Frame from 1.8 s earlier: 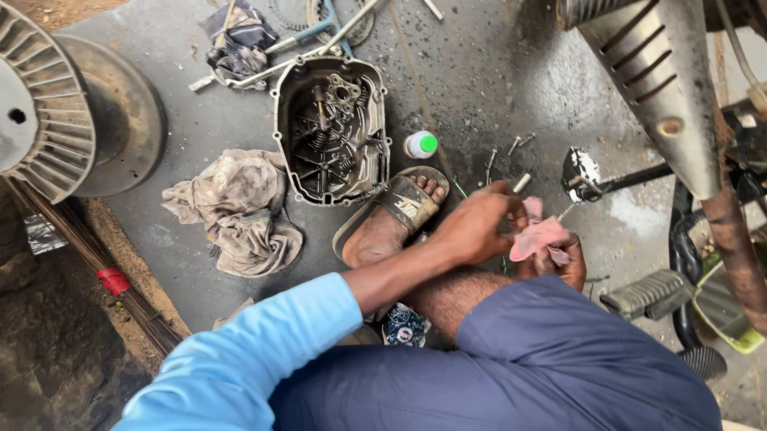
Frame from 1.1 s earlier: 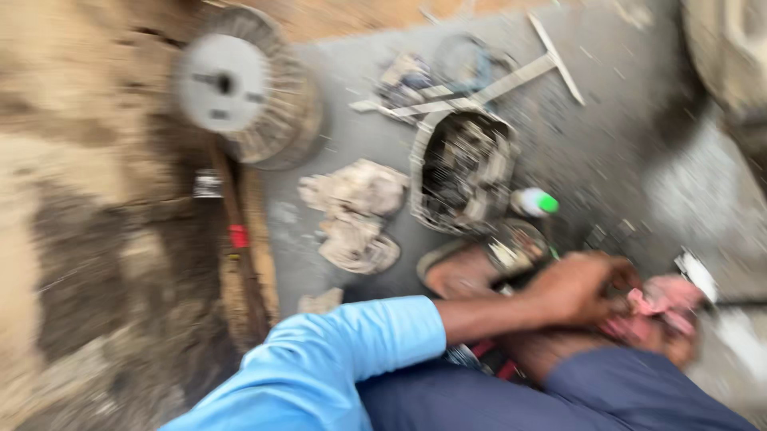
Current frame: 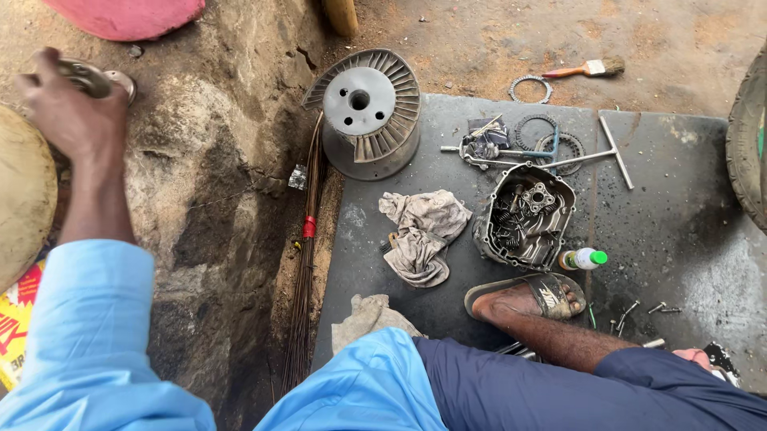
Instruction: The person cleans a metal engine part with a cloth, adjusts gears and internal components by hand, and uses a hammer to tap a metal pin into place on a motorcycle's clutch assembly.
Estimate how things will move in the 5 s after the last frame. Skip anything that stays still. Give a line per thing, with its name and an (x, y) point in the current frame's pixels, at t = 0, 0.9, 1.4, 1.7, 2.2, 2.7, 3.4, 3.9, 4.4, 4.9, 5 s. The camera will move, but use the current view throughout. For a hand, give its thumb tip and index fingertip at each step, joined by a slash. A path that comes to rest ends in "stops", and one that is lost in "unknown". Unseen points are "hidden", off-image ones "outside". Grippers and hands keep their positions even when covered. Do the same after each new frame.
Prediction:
pink cloth: (692, 357) (656, 346) outside outside outside outside outside outside outside outside outside
flanged metal rotor hub: (119, 86) outside (119, 40) (729, 325) outside outside outside outside outside outside outside
round metal rotor cover: (84, 78) outside (64, 253) outside outside outside outside outside outside outside outside
left hand: (101, 98)/(61, 62) outside (38, 24)/outside (744, 343)/(766, 314) outside outside outside outside outside outside outside
right hand: (521, 255)/(527, 242) (528, 255)/(526, 244) (611, 302)/(609, 289) outside outside outside outside outside outside outside outside

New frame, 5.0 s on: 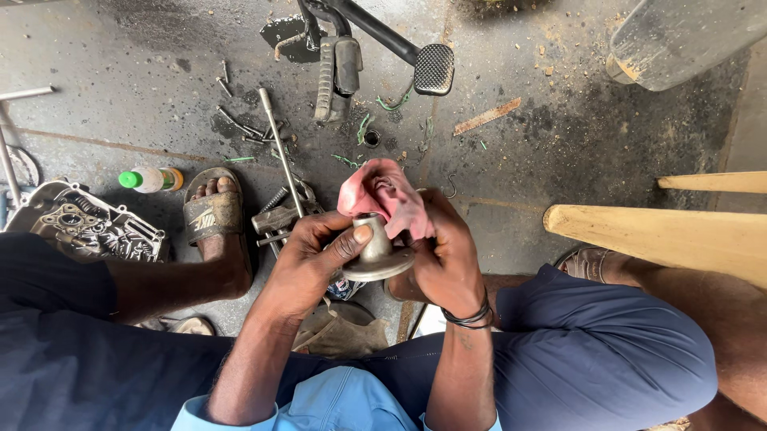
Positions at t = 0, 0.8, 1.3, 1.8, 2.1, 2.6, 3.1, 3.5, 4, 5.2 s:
pink cloth: (386, 198) (425, 168) (404, 193) (405, 198) (417, 203) (360, 230) (380, 216) (362, 225) (382, 213) (395, 225)
flanged metal rotor hub: (375, 249) (372, 283) (373, 261) (376, 269) (376, 275) (328, 308) (348, 287) (349, 286) (371, 278) (386, 283)
round metal rotor cover: (335, 254) (338, 268) (341, 259) (341, 261) (325, 272) (298, 292) (318, 275) hidden hidden hidden
left hand: (365, 235)/(379, 230) (380, 278)/(395, 230) (375, 247)/(380, 220) (378, 260)/(379, 225) (374, 264)/(372, 232) (332, 304)/(345, 271) (348, 277)/(360, 254) (345, 275)/(359, 250) (366, 260)/(375, 247) (385, 259)/(384, 244)
right hand: (415, 233)/(402, 211) (410, 206)/(404, 213) (393, 223)/(394, 212) (388, 227)/(381, 200) (389, 222)/(395, 203) (365, 255)/(351, 234) (375, 232)/(370, 210) (352, 244)/(350, 219) (384, 233)/(375, 211) (380, 236)/(390, 228)

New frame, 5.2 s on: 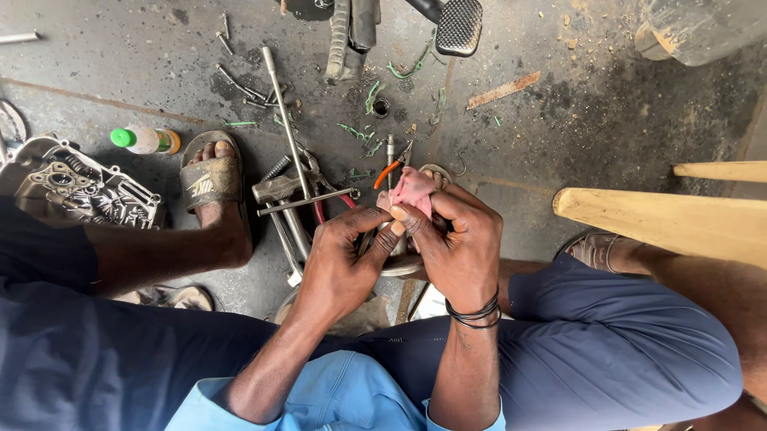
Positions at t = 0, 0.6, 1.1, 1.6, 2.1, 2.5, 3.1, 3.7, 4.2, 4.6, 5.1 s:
pink cloth: (411, 195) (416, 191) (391, 211) (430, 248) (423, 202) (414, 199) (421, 203) hidden hidden (369, 208) (365, 270)
flanged metal rotor hub: (399, 255) (388, 245) (381, 244) (391, 280) (380, 257) (364, 230) (355, 222) (335, 205) (321, 205) (327, 201) (334, 197)
round metal rotor cover: hidden hidden hidden hidden hidden hidden (333, 256) (320, 242) (294, 242) (305, 235) (315, 229)
small metal washer: hidden hidden hidden hidden hidden hidden hidden (411, 210) (470, 172) (423, 174) (425, 173)
left hand: (399, 230)/(398, 216) (390, 222)/(391, 192) (383, 218)/(390, 203) (402, 257)/(410, 231) (384, 235)/(395, 211) (355, 202)/(367, 183) (343, 192)/(350, 174) (320, 168)/(339, 150) (305, 176)/(318, 162) (334, 212)/(340, 203) (325, 241)/(328, 212)
right hand: (396, 206)/(407, 198) (400, 210)/(398, 209) (399, 223)/(392, 196) (421, 204)/(411, 200) (414, 199)/(399, 190) (397, 219)/(396, 199) (421, 212)/(413, 191) (409, 215)/(405, 215) (479, 175)/(480, 161) (459, 156)/(426, 153) (447, 156)/(424, 149)

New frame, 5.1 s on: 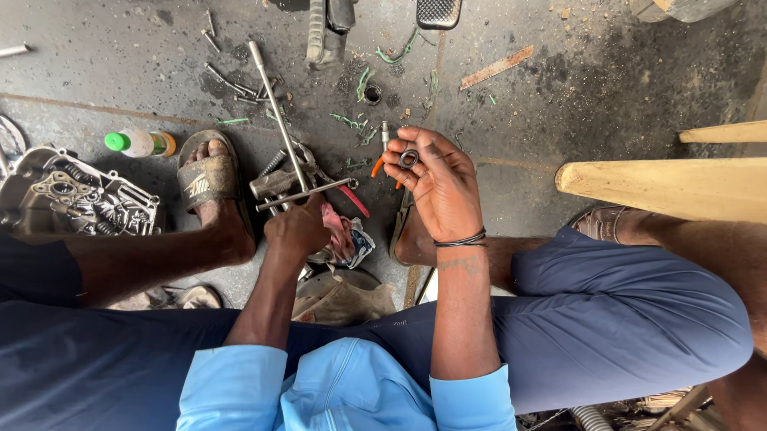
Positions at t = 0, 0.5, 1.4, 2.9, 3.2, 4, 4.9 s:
flanged metal rotor hub: (317, 188) (324, 185) (381, 165) (360, 150) (377, 152) outside outside
round metal rotor cover: (300, 222) (309, 217) (360, 212) (348, 210) (350, 203) (343, 167) (338, 168)
left hand: (318, 236)/(319, 206) (306, 148)/(321, 157) (352, 155)/(373, 138) (334, 151)/(358, 137) (338, 147)/(351, 131) (359, 149)/(359, 137) (363, 151)/(365, 143)
right hand: (429, 139)/(406, 133) (354, 200)/(353, 168) (406, 154)/(405, 139) (388, 155)/(387, 139) (398, 155)/(397, 135) outside outside

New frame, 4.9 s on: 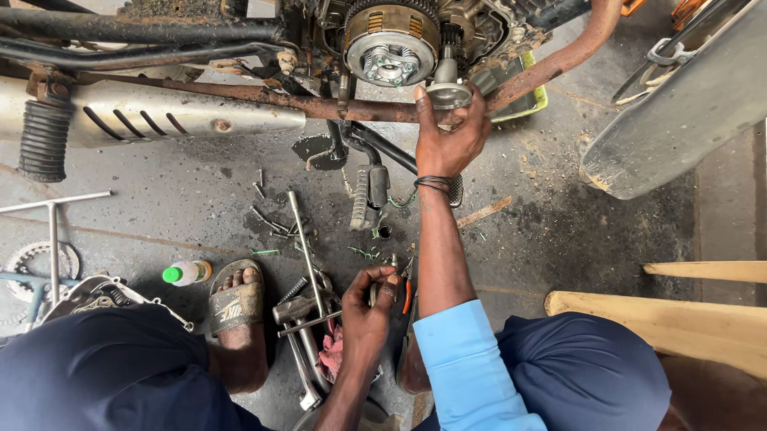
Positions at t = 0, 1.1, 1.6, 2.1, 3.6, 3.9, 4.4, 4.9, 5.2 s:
round metal rotor cover: (373, 293) (381, 298) (385, 301) (388, 304) hidden hidden hidden hidden (355, 348)
left hand: (394, 280)/(395, 273) (397, 288)/(398, 282) (403, 291)/(402, 286) (407, 295)/(404, 291) (348, 320)/(348, 305) (348, 325)/(349, 320) (354, 332)/(352, 324) (356, 303)/(353, 295) (374, 281)/(386, 260)
right hand: (414, 95)/(467, 85) (460, 80)/(443, 94) (458, 76)/(442, 82) (455, 76)/(453, 78) (418, 218)/(416, 206) (368, 293)/(368, 293) (379, 295)/(374, 290) (377, 294)/(378, 286) (399, 281)/(387, 271)

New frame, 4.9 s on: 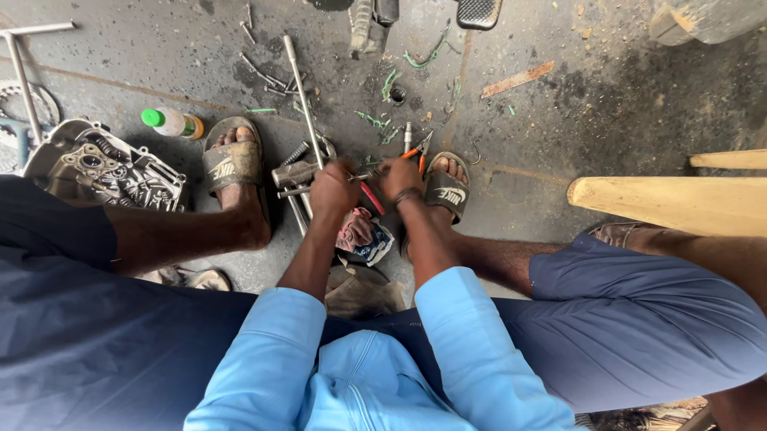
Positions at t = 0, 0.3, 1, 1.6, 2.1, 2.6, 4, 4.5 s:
small metal lock nut: hidden (383, 140) hidden hidden (368, 196) (367, 194) (361, 191) (361, 189)
left hand: (351, 180)/(349, 173) (365, 148)/(379, 123) (358, 217)/(346, 215) (356, 203)/(347, 204) (350, 194)/(354, 198) (359, 198)/(351, 194) (358, 196)/(356, 198) (349, 186)/(353, 189)
right hand: (377, 176)/(379, 168) (394, 151)/(381, 140) (371, 222)/(375, 220) (364, 211)/(363, 207) (361, 207)/(361, 195) (364, 206)/(367, 195) (366, 193)/(361, 188) (367, 190)/(363, 184)

